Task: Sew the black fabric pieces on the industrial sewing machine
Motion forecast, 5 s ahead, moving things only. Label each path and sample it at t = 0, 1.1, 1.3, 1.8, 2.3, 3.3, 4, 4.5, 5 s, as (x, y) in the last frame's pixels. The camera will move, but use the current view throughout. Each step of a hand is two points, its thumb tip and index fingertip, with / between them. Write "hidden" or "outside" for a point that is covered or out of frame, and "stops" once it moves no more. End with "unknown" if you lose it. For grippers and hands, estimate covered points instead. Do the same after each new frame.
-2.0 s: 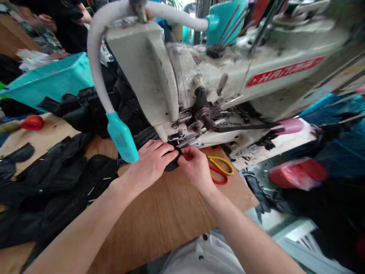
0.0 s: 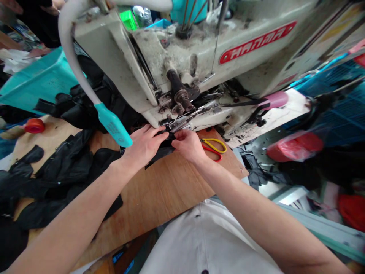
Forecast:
small black fabric pouch: (160, 148) (158, 151) (161, 157) (162, 158) (164, 157) (166, 146) (162, 147) (161, 142) (158, 136)
left hand: (162, 138)/(168, 134) (165, 137)/(168, 137) (168, 136)/(169, 136) (167, 138)/(167, 134) (169, 139)/(170, 137) (170, 145)/(173, 138) (153, 148)/(148, 140) (152, 145)/(146, 139) (149, 138)/(141, 131)
right hand: (173, 143)/(174, 141) (171, 139)/(171, 139) (170, 141)/(172, 139) (169, 143)/(171, 139) (171, 146)/(171, 142) (174, 141)/(173, 137) (168, 140)/(174, 142) (168, 139)/(173, 141) (171, 133)/(171, 139)

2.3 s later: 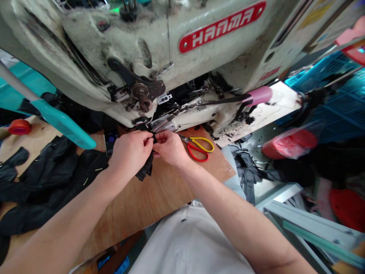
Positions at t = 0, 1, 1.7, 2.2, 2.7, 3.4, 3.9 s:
small black fabric pouch: (144, 158) (146, 146) (141, 147) (139, 142) (136, 136) (133, 137) (129, 135)
red and yellow scissors: (195, 146) (195, 146) (195, 146) (195, 146) (195, 146) (194, 150) (162, 161)
left hand: (149, 139)/(152, 137) (150, 145)/(154, 138) (131, 149)/(127, 141) (128, 146)/(125, 139) (125, 138)/(118, 131) (122, 141)/(117, 138) (120, 143)/(118, 146)
right hand: (151, 147)/(152, 142) (154, 141)/(153, 137) (146, 140)/(155, 142) (145, 139)/(152, 141) (150, 132)/(152, 139) (203, 158)/(199, 149) (157, 165)/(169, 167)

